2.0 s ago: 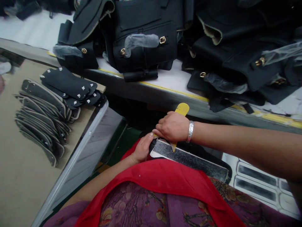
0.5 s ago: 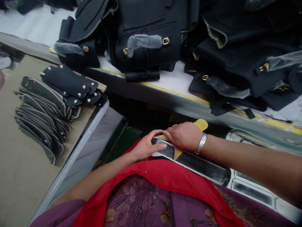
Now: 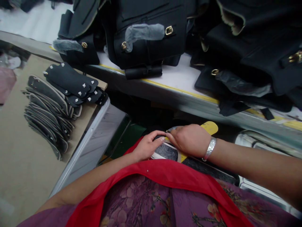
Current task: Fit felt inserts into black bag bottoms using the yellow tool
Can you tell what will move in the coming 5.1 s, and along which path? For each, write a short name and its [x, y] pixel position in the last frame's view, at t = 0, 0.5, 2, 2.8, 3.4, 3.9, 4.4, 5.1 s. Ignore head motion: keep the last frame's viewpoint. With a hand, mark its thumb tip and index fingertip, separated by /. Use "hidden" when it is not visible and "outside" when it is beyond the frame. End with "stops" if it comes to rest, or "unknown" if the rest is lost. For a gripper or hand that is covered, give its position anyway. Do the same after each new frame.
yellow plastic scraper tool: [194, 139] [196, 148] [186, 212] [155, 173] [150, 167] [152, 161] [155, 162] [148, 167]
black bag with felt insert: [196, 163] [190, 170] [184, 164] [189, 173] [185, 170] [189, 165] [193, 163] [193, 166]
left hand: [165, 139]/[167, 136] [164, 148]/[164, 135] [151, 143]/[157, 137] [141, 131]/[161, 138] [136, 130]/[157, 135] [145, 126]/[161, 132] [150, 125]/[162, 131] [157, 127]/[163, 135]
right hand: [166, 136]/[175, 138] [169, 141]/[178, 142] [173, 198]/[170, 175] [153, 165]/[151, 166] [148, 159]/[142, 165] [152, 156]/[144, 161] [154, 156]/[147, 161] [147, 160]/[141, 165]

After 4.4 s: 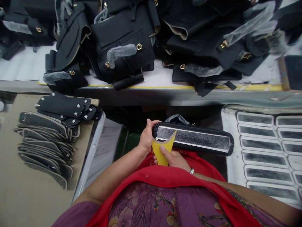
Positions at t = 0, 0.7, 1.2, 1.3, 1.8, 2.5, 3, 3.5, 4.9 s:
yellow plastic scraper tool: [162, 151] [158, 157] [155, 160] [156, 160] [159, 162] [167, 163] [171, 160] [226, 165] [138, 104]
black bag with felt insert: [193, 138] [194, 142] [195, 143] [195, 143] [197, 142] [202, 144] [202, 143] [184, 144] [183, 141]
left hand: [148, 120]/[160, 123] [154, 119]/[161, 127] [150, 124]/[163, 123] [151, 124]/[163, 123] [158, 126]/[162, 127] [179, 137]/[177, 124] [181, 130]/[176, 117] [150, 137]/[153, 129] [151, 133]/[152, 133]
right hand: [160, 146]/[155, 153] [155, 152]/[151, 158] [153, 155]/[149, 158] [153, 156]/[150, 159] [157, 156]/[154, 160] [163, 157]/[162, 161] [167, 155]/[166, 160] [226, 157]/[217, 149] [143, 115]/[143, 108]

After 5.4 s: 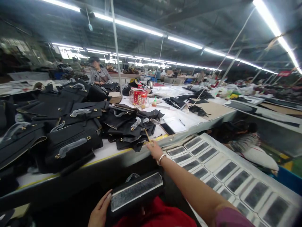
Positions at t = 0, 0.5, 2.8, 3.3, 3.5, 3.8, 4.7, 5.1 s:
yellow plastic scraper tool: [149, 137] hidden hidden hidden hidden [158, 136] stops
black bag with felt insert: [137, 192] [141, 189] [125, 223] [125, 223] [125, 223] [136, 206] [136, 181] [135, 180]
black studded bottom panel: hidden hidden hidden hidden hidden outside [139, 189] [139, 188]
left hand: [112, 198]/[113, 193] [115, 192]/[115, 189] unknown

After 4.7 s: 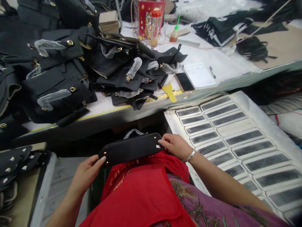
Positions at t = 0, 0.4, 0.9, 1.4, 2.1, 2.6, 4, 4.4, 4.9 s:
left hand: [107, 158]/[103, 163] [104, 156]/[101, 162] [105, 155]/[103, 159] [107, 155]/[102, 161] [163, 153]/[158, 134] [162, 150]/[160, 134] [101, 152]/[101, 159] [101, 152]/[101, 159] [101, 154]/[97, 161]
right hand: [160, 141]/[164, 146] [160, 140]/[164, 145] [161, 140]/[165, 144] [160, 139]/[166, 144] [161, 140]/[166, 144] [162, 140]/[167, 144] [153, 141]/[163, 146] [152, 141]/[162, 146] [134, 136]/[143, 130]

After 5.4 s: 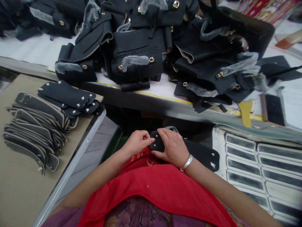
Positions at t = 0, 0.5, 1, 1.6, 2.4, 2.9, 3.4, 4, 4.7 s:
black bag with felt insert: [184, 142] [185, 141] [189, 142] [192, 145] [195, 144] [193, 140] [194, 150] [187, 144] [183, 143]
black studded bottom panel: [185, 152] [185, 152] [188, 152] [189, 154] [191, 153] [190, 149] [192, 161] [186, 153] [184, 153]
left hand: [154, 139]/[148, 143] [154, 139]/[147, 141] [184, 166]/[193, 141] [211, 177]/[217, 151] [216, 170]/[218, 153] [217, 171]/[220, 153] [171, 150]/[172, 136] [153, 141]/[152, 134] [155, 146]/[153, 133]
right hand: [154, 151]/[157, 131] [154, 153]/[158, 131] [222, 162]/[216, 151] [225, 166]/[218, 152] [225, 163]/[226, 172] [228, 163]/[228, 172] [229, 167]/[228, 155] [155, 154]/[160, 132] [152, 149]/[157, 131]

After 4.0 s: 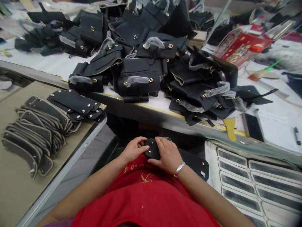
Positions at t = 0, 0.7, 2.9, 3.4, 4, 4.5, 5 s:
black studded bottom panel: [177, 160] [176, 159] [180, 152] [178, 157] [176, 162] [176, 160] [174, 158]
left hand: [149, 147]/[148, 141] [150, 152]/[149, 141] [172, 156]/[178, 145] unknown

